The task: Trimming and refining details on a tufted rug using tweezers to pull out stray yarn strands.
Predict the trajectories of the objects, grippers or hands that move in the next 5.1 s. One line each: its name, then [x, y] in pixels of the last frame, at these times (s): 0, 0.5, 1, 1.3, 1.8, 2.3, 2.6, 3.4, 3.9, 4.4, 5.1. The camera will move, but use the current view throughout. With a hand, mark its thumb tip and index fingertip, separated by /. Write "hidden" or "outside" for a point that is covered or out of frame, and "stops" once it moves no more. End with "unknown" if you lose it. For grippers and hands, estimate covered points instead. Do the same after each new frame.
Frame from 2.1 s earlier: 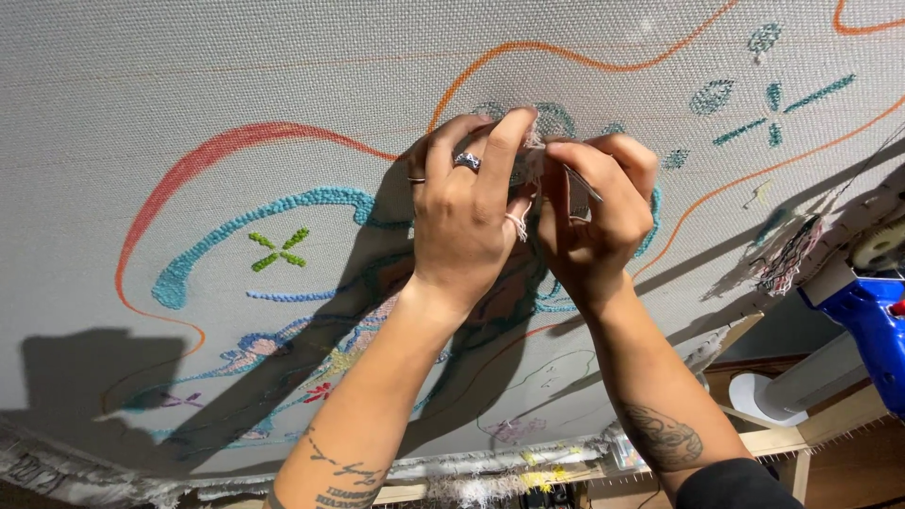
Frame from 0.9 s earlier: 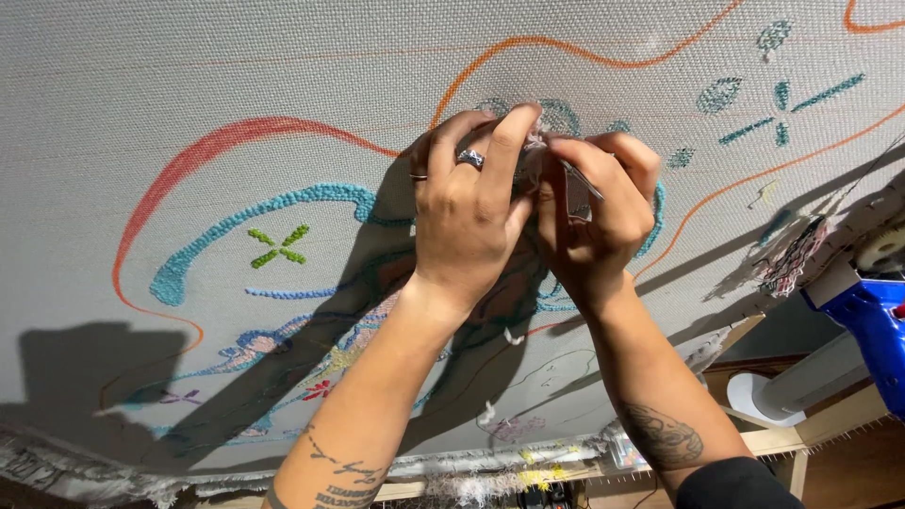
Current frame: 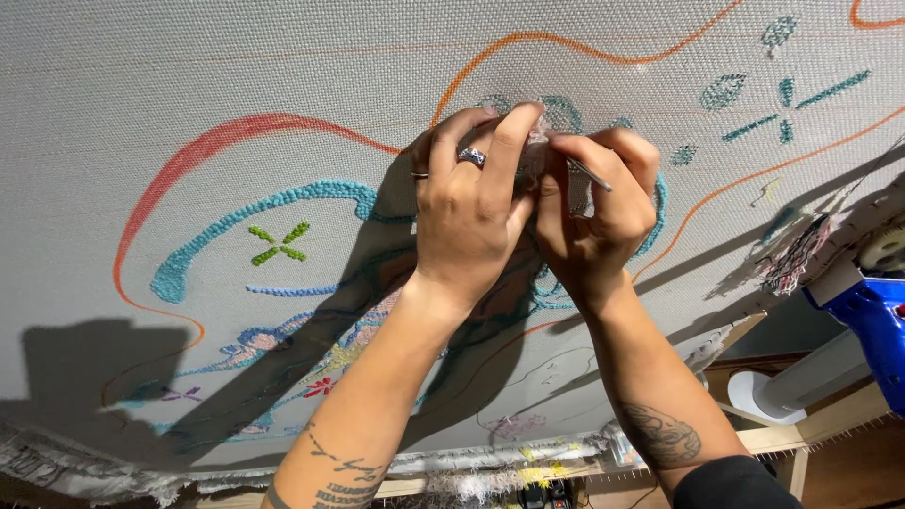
metal tweezers: [580, 167] [622, 167] [664, 158] [648, 179] [605, 180] [604, 183] [598, 170] [597, 168] [608, 197] [605, 174] [599, 167]
pale pink yarn tuft: [539, 134] [554, 192] [557, 236] [524, 385] hidden hidden hidden hidden hidden hidden hidden
left hand: [522, 182]/[536, 107] [549, 199]/[559, 139] [536, 232]/[543, 219] [546, 211]/[540, 176] [549, 189]/[540, 181] [548, 203]/[535, 182] [557, 203]/[548, 147] [551, 208]/[541, 191] [552, 212]/[547, 186] stops
right hand: [548, 170]/[558, 140] [577, 185]/[584, 161] [630, 167]/[638, 145] [602, 177]/[611, 154] [584, 171]/[599, 151] [583, 170]/[598, 163] [578, 165]/[583, 149] [579, 158]/[585, 154] [585, 180]/[596, 181] [574, 167]/[586, 165] [571, 160]/[582, 157]

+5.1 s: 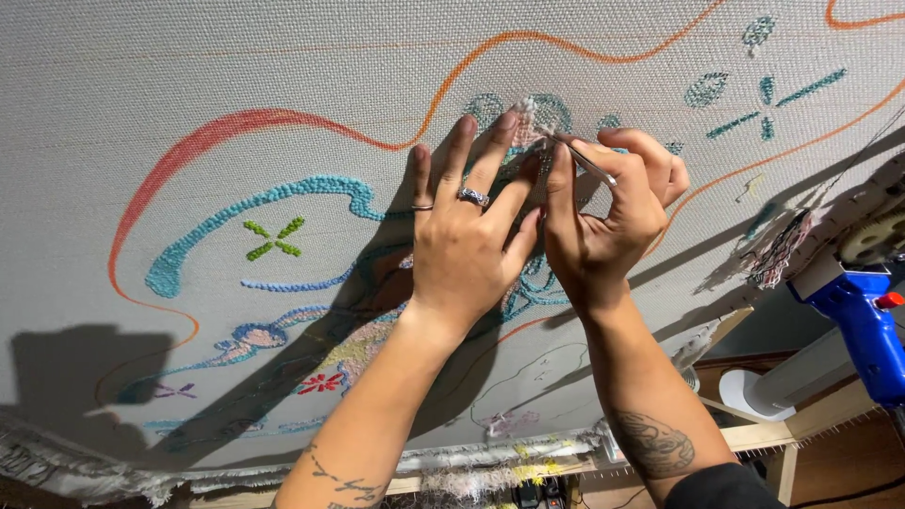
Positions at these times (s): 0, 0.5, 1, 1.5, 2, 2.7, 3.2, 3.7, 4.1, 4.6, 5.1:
metal tweezers: [584, 161] [586, 167] [580, 201] [577, 174] [569, 168] [568, 172] [586, 196] [570, 202] [636, 167] [664, 175] [653, 186]
pale pink yarn tuft: hidden hidden hidden hidden hidden [546, 135] [551, 149] [530, 169] [570, 194] [582, 248] hidden
left hand: [541, 206]/[531, 178] [542, 206]/[532, 178] [533, 203]/[527, 189] [531, 205]/[533, 175] [528, 209]/[528, 186] [528, 207]/[526, 195] [541, 212]/[542, 163] [532, 210]/[528, 186] [564, 235]/[537, 177] [582, 219]/[548, 204] [555, 141]/[553, 134]
right hand: [557, 154]/[568, 152] [556, 159]/[574, 155] [546, 183]/[560, 183] [548, 162]/[559, 157] [545, 156]/[559, 152] [543, 160]/[560, 155] [559, 173]/[574, 171] [543, 179]/[553, 174] [596, 195]/[610, 180] [630, 180]/[651, 164] [614, 184]/[635, 167]

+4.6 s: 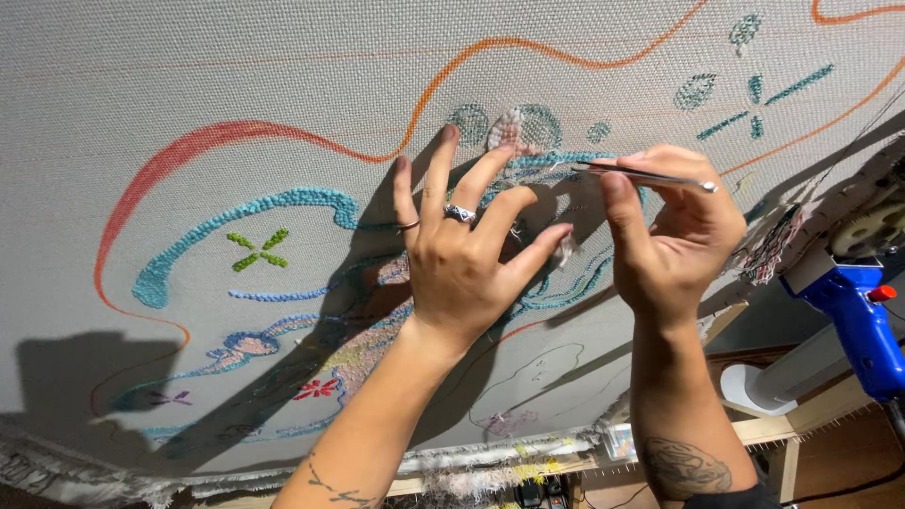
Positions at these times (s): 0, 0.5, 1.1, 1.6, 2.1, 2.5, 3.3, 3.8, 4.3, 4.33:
metal tweezers: [645, 175] [634, 187] [577, 176] [585, 191] [577, 200] [566, 180] [563, 170] [572, 182] [561, 205] [567, 203]
left hand: [565, 221]/[530, 206] [534, 143]/[531, 136] [515, 185]/[506, 155] [514, 180]/[502, 134] [514, 181]/[503, 132] stops
right hand: [611, 181]/[632, 164] [595, 185]/[615, 169] [545, 168]/[555, 154] [554, 178]/[565, 162] [546, 184]/[550, 177] [538, 172]/[553, 163] [535, 164]/[547, 156] [544, 173]/[557, 161] [530, 194]/[535, 181] [534, 189]/[540, 176]

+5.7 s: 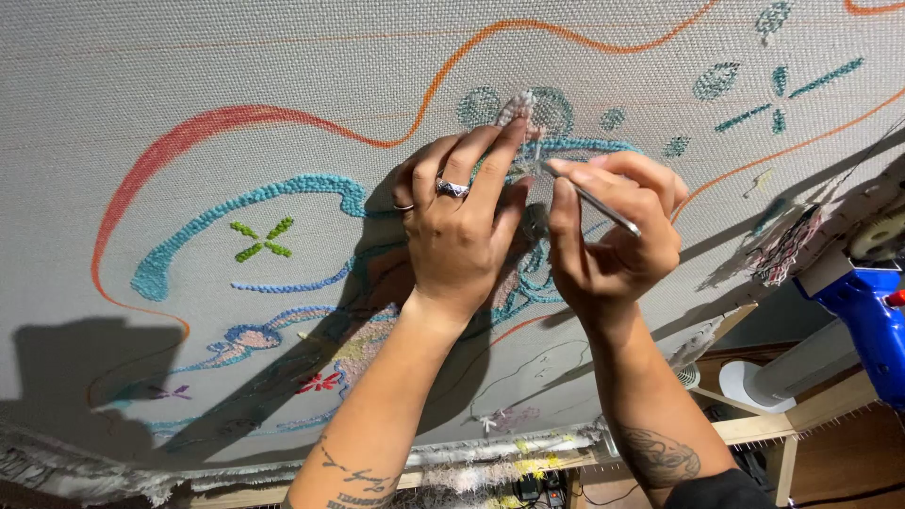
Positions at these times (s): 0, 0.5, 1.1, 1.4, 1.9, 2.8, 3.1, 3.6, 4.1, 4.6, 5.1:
metal tweezers: [594, 202] [596, 191] [586, 207] [580, 166] [590, 169] [581, 171] [615, 172] [660, 170] [678, 207] [644, 248] [630, 278]
pale pink yarn tuft: hidden hidden hidden hidden hidden [534, 145] [552, 187] [548, 207] hidden hidden hidden
left hand: [526, 179]/[522, 122] [529, 178]/[521, 124] [522, 186]/[520, 122] [513, 187]/[519, 123] [516, 188]/[519, 122] [516, 193]/[520, 124] [537, 203]/[529, 130] [540, 209]/[535, 200] [546, 208]/[539, 201] [525, 249]/[489, 219] [453, 285]/[439, 280]
right hand: [561, 180]/[574, 175] [562, 177]/[575, 172] [558, 182]/[569, 177] [547, 153]/[563, 145] [557, 160]/[572, 146] [548, 160]/[561, 150] [576, 181]/[589, 169] [626, 184]/[644, 166] [648, 214]/[656, 206] [623, 256]/[634, 246] [612, 285]/[621, 280]

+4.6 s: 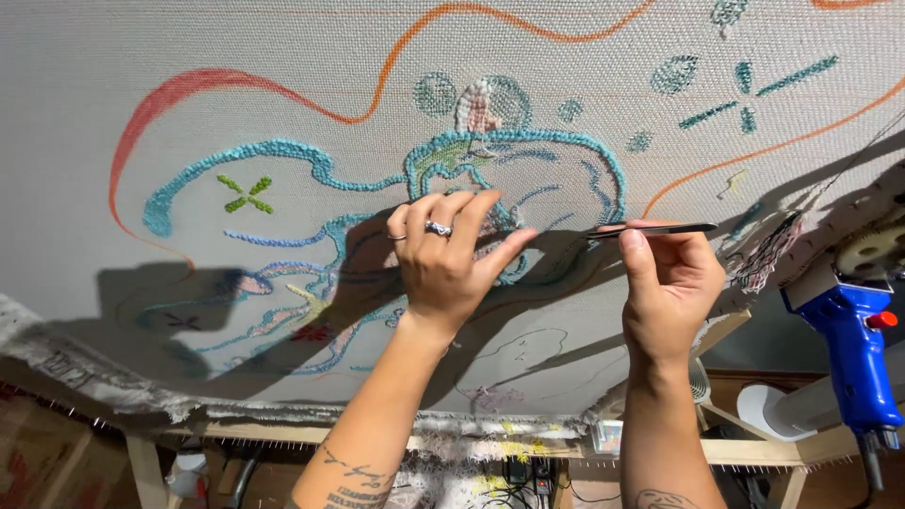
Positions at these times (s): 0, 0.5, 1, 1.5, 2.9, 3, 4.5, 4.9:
metal tweezers: [652, 230] [636, 261] [633, 265] [612, 274] [600, 297] [606, 296] [602, 193] [568, 177]
left hand: [532, 226]/[498, 195] [462, 262]/[448, 256] [475, 286]/[450, 277] [475, 295]/[444, 275] [462, 294]/[456, 283] [476, 307]/[473, 296] [563, 310]/[563, 302] [541, 251]/[540, 202]
right hand: [630, 237]/[642, 228] [619, 267]/[628, 263] [615, 267]/[622, 266] [597, 281]/[601, 275] [584, 302]/[588, 293] [586, 298]/[593, 285] [572, 177]/[588, 177] [546, 155]/[551, 159]

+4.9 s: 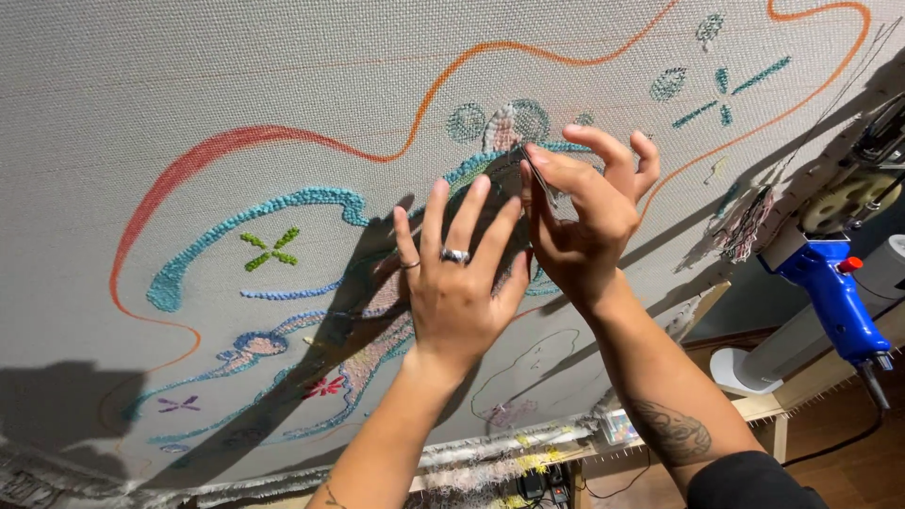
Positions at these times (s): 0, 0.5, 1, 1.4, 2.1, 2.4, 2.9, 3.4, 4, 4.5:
metal tweezers: [540, 178] [548, 179] [546, 205] [540, 166] [537, 165] [587, 186] [554, 158] [562, 159] [575, 174] [557, 153]
left hand: [524, 248]/[518, 204] [518, 233]/[506, 167] [514, 235]/[503, 166] [512, 239]/[505, 170] [513, 234]/[501, 166] [515, 235]/[498, 162] [514, 234]/[502, 168] [515, 235]/[500, 177] [517, 233]/[500, 165] [515, 236]/[499, 176]
right hand: [519, 161]/[524, 164] [521, 163]/[533, 166] [515, 184]/[530, 188] [522, 150]/[524, 150] [520, 157]/[526, 154] [564, 167]/[567, 160] [531, 156]/[532, 148] [537, 158]/[543, 143] [544, 172]/[552, 160] [532, 154]/[536, 146]

